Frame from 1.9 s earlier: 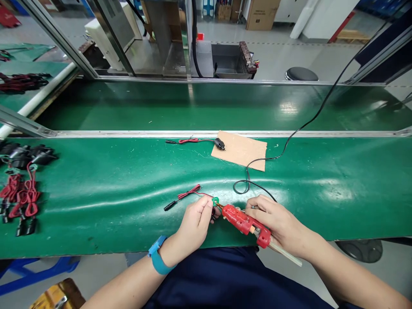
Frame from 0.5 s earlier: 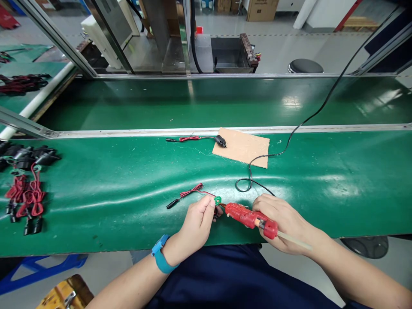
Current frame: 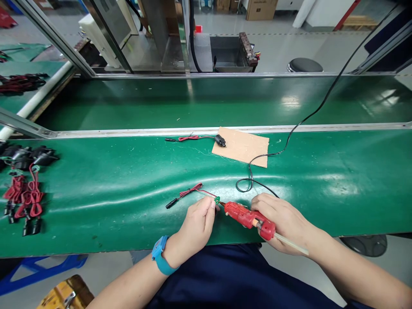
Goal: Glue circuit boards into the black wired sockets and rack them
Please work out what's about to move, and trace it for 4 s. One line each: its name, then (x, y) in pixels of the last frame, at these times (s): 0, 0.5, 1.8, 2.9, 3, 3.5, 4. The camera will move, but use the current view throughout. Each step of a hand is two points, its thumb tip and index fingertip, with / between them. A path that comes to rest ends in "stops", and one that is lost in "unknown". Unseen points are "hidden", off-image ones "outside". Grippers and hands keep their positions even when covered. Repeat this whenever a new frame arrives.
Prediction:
red hot glue gun: (248, 219) (244, 219) (271, 164) stops
black wired socket with green circuit board: (216, 209) (214, 206) (192, 236) (179, 241) (180, 240) (179, 239) (176, 240)
left hand: (214, 205)/(219, 213) (211, 205)/(212, 214) (192, 225)/(198, 244) (168, 234)/(185, 220) (172, 236)/(184, 218) (182, 243)/(182, 220) (177, 242)/(179, 220)
right hand: (259, 221)/(253, 218) (251, 221)/(246, 216) (197, 232)/(197, 234) (189, 239)/(190, 250) (189, 240)/(193, 248) (185, 239)/(190, 245) (186, 240)/(190, 247)

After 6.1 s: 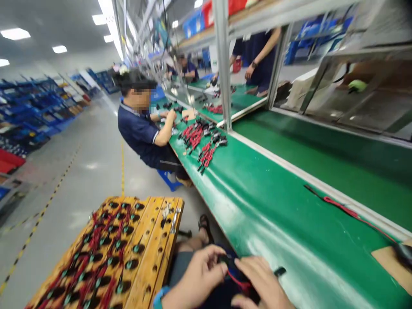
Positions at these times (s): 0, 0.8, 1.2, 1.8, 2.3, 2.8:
black wired socket with green circuit board: (225, 261) outside outside outside outside outside
left hand: (228, 268)/(228, 262) outside outside outside outside outside
right hand: (237, 301)/(237, 269) (159, 289)/(169, 294) outside outside outside outside

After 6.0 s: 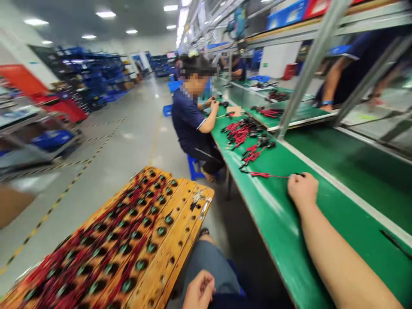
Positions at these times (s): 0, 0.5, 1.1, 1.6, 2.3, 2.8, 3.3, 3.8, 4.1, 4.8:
black wired socket with green circuit board: (299, 177) (361, 207) outside outside outside outside (340, 292) outside outside outside
right hand: (286, 173)/(290, 170) (357, 204)/(349, 202) outside outside outside outside unknown

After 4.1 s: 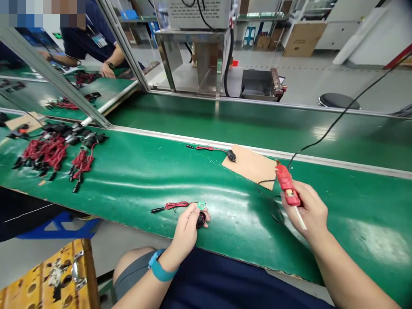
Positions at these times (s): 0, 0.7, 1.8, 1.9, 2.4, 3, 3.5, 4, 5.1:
red hot glue gun: (287, 185) (248, 196) (247, 208) (248, 208) (249, 211) (249, 209) (274, 176) (276, 182) (276, 182)
black wired socket with green circuit board: (201, 216) (219, 197) (218, 202) (218, 201) (221, 202) (221, 205) (220, 209) (216, 227) (213, 234)
left hand: (200, 206)/(207, 212) (219, 190)/(226, 198) (218, 191)/(223, 203) (219, 191)/(224, 203) (217, 200)/(217, 209) (217, 204)/(218, 213) (217, 204)/(223, 215) (215, 217)/(222, 232) (211, 222)/(219, 220)
right hand: (284, 196)/(285, 186) (251, 203)/(250, 206) (252, 213)/(245, 204) (253, 214)/(246, 205) (255, 216)/(249, 210) (257, 213)/(249, 207) (277, 182)/(277, 178) (226, 224)/(213, 212) (223, 233)/(225, 235)

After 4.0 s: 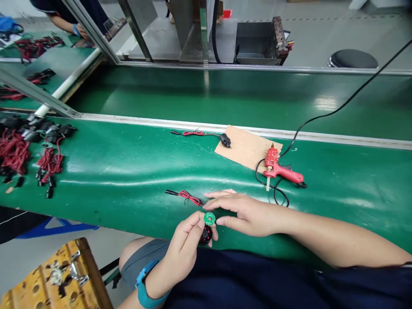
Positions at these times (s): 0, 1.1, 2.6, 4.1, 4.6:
black wired socket with green circuit board: (207, 230) (205, 236) (207, 239) (199, 228) (193, 222)
left hand: (206, 218)/(215, 233) (201, 222)/(211, 217) (210, 244)/(211, 224) (201, 225)/(203, 222) (201, 224)/(199, 220)
right hand: (219, 225)/(203, 214) (216, 235)/(218, 235) (218, 243)/(224, 245) (205, 232)/(201, 229) (206, 234)/(207, 230)

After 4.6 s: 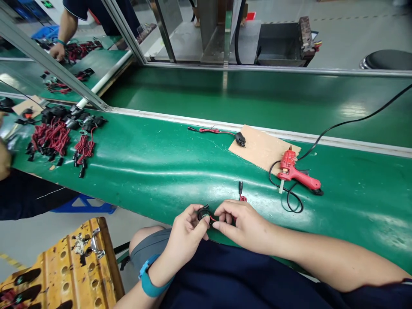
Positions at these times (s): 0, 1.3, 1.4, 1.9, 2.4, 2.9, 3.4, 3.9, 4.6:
black wired socket with green circuit board: (204, 213) (197, 215) (198, 215) (200, 219) (202, 221) (204, 221) stops
left hand: (212, 216)/(209, 212) (201, 213)/(200, 218) (203, 214)/(201, 219) (207, 218)/(206, 217) (212, 222)/(210, 225) (210, 222)/(210, 225) (211, 223)/(210, 226) (213, 223)/(212, 229) (214, 223)/(212, 230)
right hand: (216, 225)/(218, 222) (201, 276)/(218, 260) (197, 299)/(218, 265) outside/(220, 268) outside/(208, 261) outside/(214, 258) (202, 307)/(214, 255) (200, 305)/(211, 254) (205, 302)/(214, 254)

